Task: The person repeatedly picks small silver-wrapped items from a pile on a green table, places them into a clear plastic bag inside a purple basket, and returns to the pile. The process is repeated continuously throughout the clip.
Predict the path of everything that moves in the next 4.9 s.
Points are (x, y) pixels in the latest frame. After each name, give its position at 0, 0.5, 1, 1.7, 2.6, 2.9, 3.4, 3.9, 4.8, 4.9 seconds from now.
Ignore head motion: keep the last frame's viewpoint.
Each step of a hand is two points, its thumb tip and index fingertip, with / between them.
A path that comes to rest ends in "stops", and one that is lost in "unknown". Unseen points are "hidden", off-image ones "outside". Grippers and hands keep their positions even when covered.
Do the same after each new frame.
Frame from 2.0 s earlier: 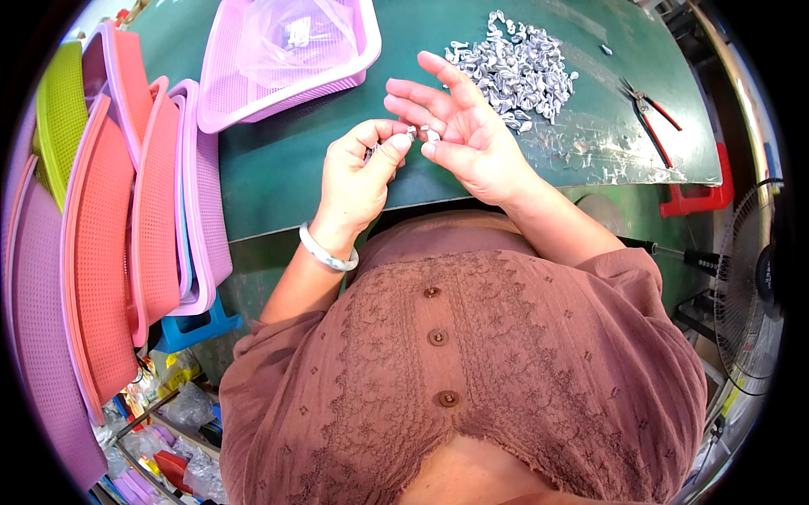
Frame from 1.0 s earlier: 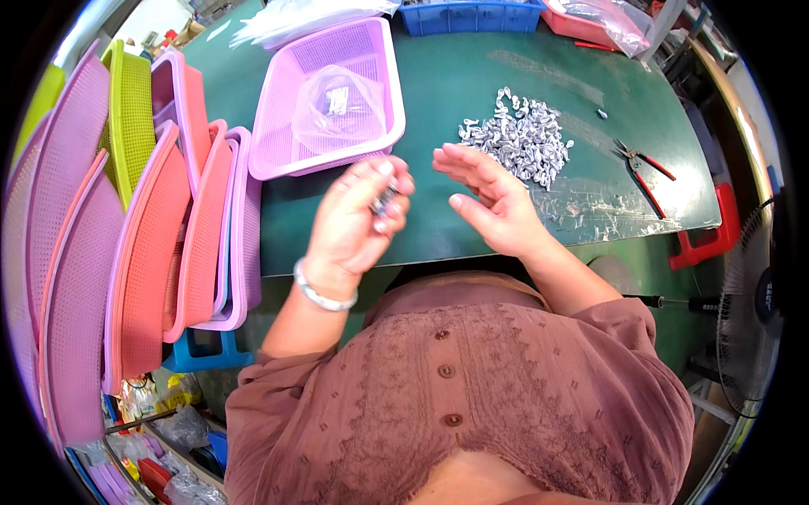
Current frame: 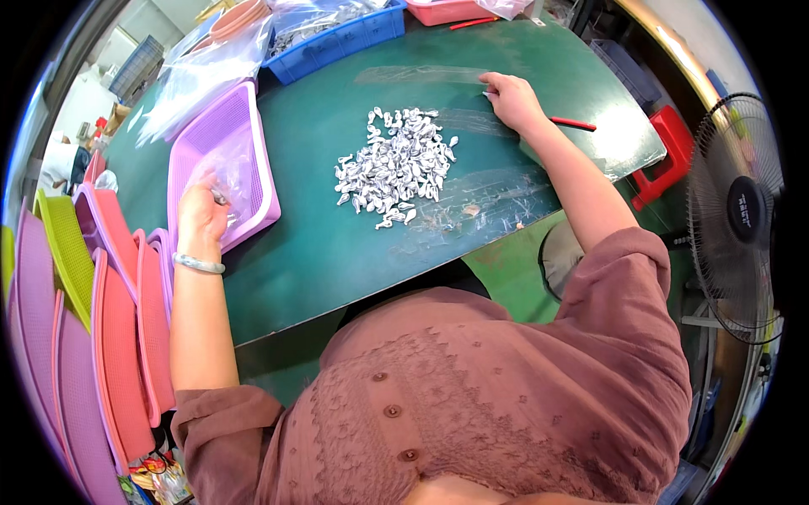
small silver piece: (487, 93) (418, 143) (340, 234) (345, 231) (487, 129) stops
small silver piece: hidden hidden hidden hidden hidden (377, 232) (357, 243) (359, 248) stops
left hand: (212, 173)/(214, 164) (215, 208)/(210, 191) (337, 246)/(340, 233) (338, 242)/(339, 236) (382, 230)/(378, 224) (368, 240)/(367, 232) (359, 252)/(354, 237) (355, 254)/(352, 244) stops
right hand: (490, 94)/(482, 77) (430, 144)/(412, 114) (356, 229)/(338, 195) (360, 226)/(345, 196) (411, 209)/(402, 194) (385, 233)/(373, 210) (370, 241)/(356, 215) stops

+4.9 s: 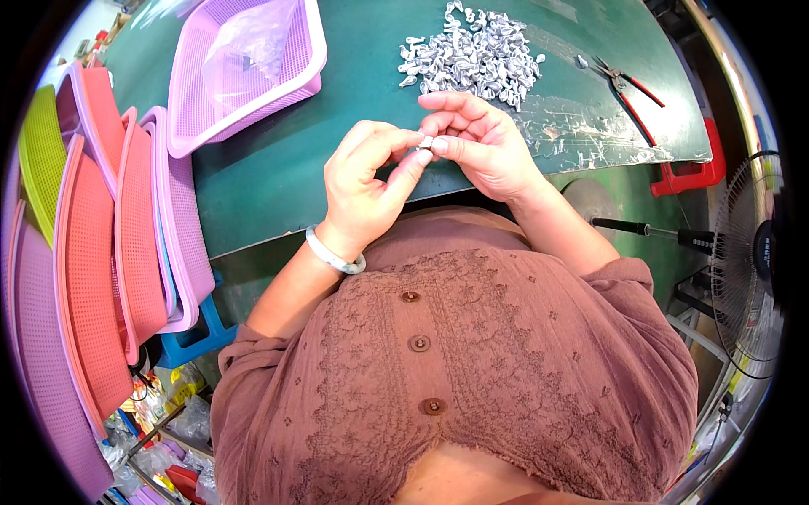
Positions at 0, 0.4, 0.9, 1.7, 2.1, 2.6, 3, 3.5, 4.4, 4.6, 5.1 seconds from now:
small silver piece: (426, 144) (405, 129) (395, 124) (375, 163) hidden hidden hidden hidden hidden hidden hidden
small silver piece: hidden hidden hidden (395, 99) (403, 120) (404, 123) (398, 129) (392, 129) hidden hidden hidden
left hand: (423, 152)/(422, 138) (386, 127)/(403, 130) (382, 123)/(399, 131) (379, 133)/(389, 130) (391, 135)/(400, 134) (394, 136)/(400, 137) (383, 128)/(395, 142) (378, 129)/(395, 141) (373, 129)/(391, 131) (376, 131)/(392, 132) (380, 132)/(392, 133)
right hand: (439, 140)/(426, 101) (444, 137)/(422, 103) (443, 134)/(423, 102) (409, 99)/(385, 68) (415, 118)/(397, 73) (416, 122)/(400, 78) (414, 127)/(395, 90) (415, 131)/(394, 92) (438, 92)/(423, 63) (437, 90)/(422, 62) (435, 91)/(412, 72)

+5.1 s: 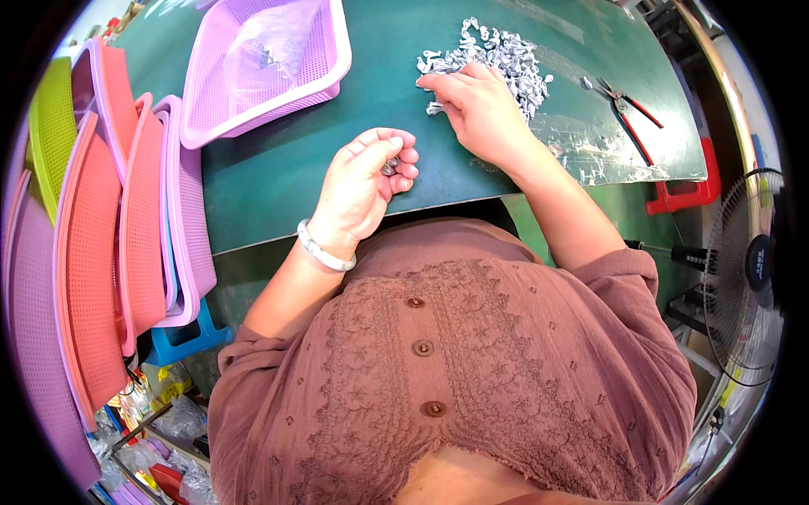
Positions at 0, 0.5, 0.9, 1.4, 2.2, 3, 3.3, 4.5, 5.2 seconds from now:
small silver piece: hidden (429, 124) (428, 123) (425, 124) (416, 131) (398, 136) (388, 148) hidden hidden
left hand: (395, 140)/(407, 142) (395, 140)/(407, 140) (397, 142)/(407, 138) (403, 138)/(412, 137) (401, 136)/(406, 140) (388, 133)/(401, 146) (381, 133)/(398, 142) (402, 141)/(416, 150) (418, 153)/(421, 142)
right hand: (448, 104)/(428, 84) (449, 121)/(425, 101) (439, 125)/(419, 100) (436, 123)/(422, 93) (431, 131)/(420, 99) (435, 141)/(423, 101) (446, 138)/(429, 106) (430, 150)/(418, 107) (432, 149)/(424, 94)

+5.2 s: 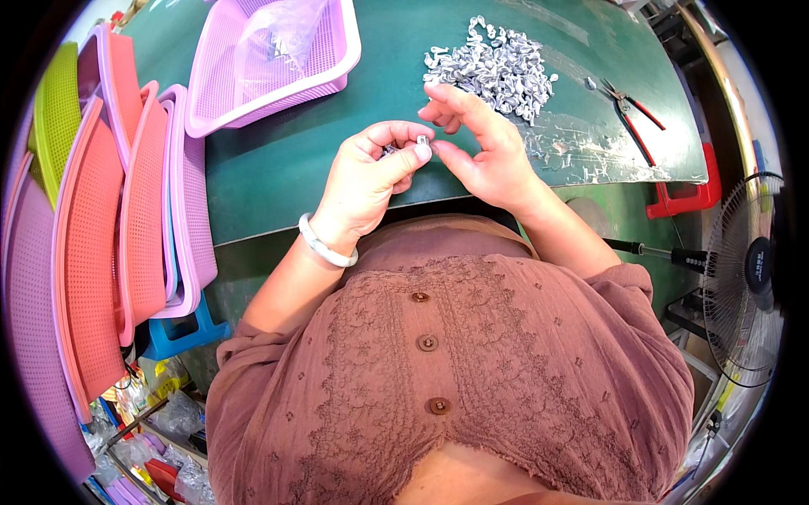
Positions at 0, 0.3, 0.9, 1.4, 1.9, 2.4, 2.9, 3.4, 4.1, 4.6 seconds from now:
handful of small silver pieces: (389, 150) (384, 149) (391, 158) (396, 162) (401, 165) (401, 165) (401, 165) (401, 165) (395, 162) (393, 160)
small silver piece: hidden (434, 98) (423, 109) (416, 127) (413, 132) (411, 134) (409, 129) (409, 130) (402, 137) (398, 134)
left hand: (424, 146)/(428, 135) (417, 144)/(419, 135) (397, 123)/(408, 127) (400, 126)/(411, 130) (404, 131)/(421, 133) (401, 127)/(420, 137) (396, 122)/(423, 144) (395, 122)/(432, 144) (391, 120)/(423, 139) (388, 120)/(420, 134)
right hand: (438, 143)/(432, 87) (454, 122)/(449, 73) (439, 112)/(414, 74) (431, 134)/(422, 76) (426, 138)/(416, 82) (424, 140)/(415, 86) (422, 137)/(417, 85) (419, 139)/(418, 87) (460, 105)/(451, 70) (463, 120)/(448, 84)

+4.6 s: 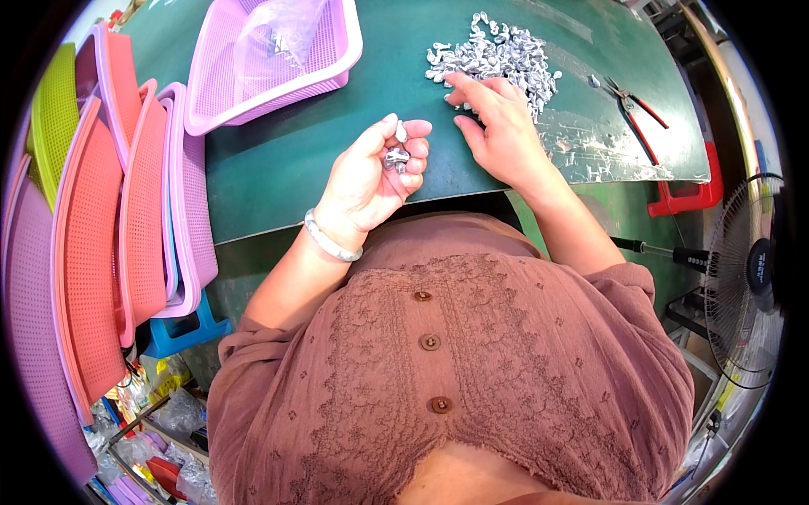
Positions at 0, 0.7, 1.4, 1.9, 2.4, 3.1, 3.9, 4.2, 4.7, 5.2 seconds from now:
handful of small silver pieces: (396, 158) (391, 157) (401, 167) (405, 173) (404, 168) (403, 165) (390, 157) (391, 159) (391, 159) (398, 166)
small silver piece: hidden (434, 117) (430, 128) (424, 131) (425, 129) (416, 135) hidden hidden hidden hidden
small silver piece: hidden hidden hidden hidden hidden hidden (437, 116) (425, 121) (419, 125) (418, 129)
left hand: (390, 117)/(422, 131) (390, 123)/(412, 129) (417, 131)/(427, 131) (418, 134)/(432, 133) (413, 130)/(425, 142) (403, 131)/(427, 137) (391, 126)/(411, 132) (397, 125)/(412, 128) stops
right hand: (466, 117)/(451, 81) (450, 119)/(438, 83) (441, 131)/(440, 76) (436, 139)/(433, 81) (437, 138)/(431, 84) (452, 126)/(452, 70) (446, 121)/(427, 80) (442, 120)/(424, 83) (435, 125)/(414, 91) (430, 137)/(423, 80)

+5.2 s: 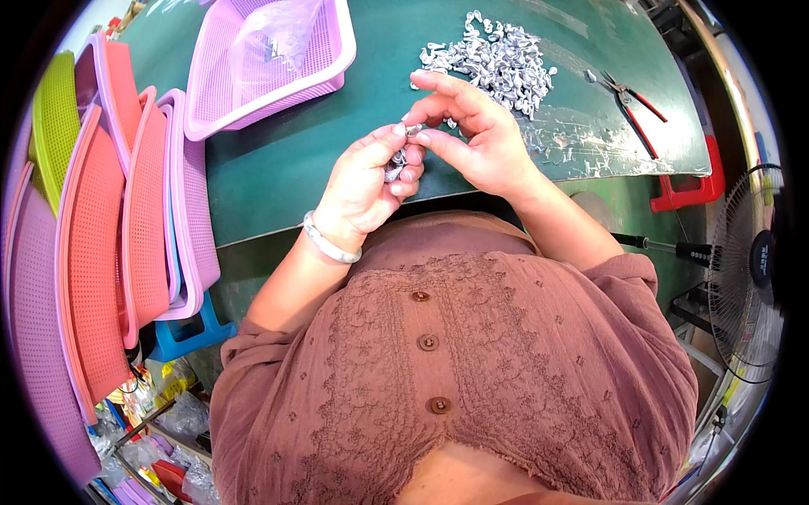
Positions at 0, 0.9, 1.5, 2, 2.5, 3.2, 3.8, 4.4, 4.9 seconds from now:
left hand: (398, 127)/(412, 135) (402, 128)/(417, 141) (402, 130)/(417, 150) (399, 128)/(414, 151) (398, 128)/(416, 144) (405, 134)/(424, 129) (388, 126)/(402, 139) (392, 129)/(406, 129) (399, 132)/(410, 131)
right hand: (426, 136)/(416, 80) (425, 141)/(415, 84) (426, 135)/(419, 79) (425, 136)/(416, 81) (426, 137)/(419, 80) (426, 140)/(430, 74) (458, 116)/(445, 76) (446, 125)/(425, 87) (452, 125)/(432, 86)

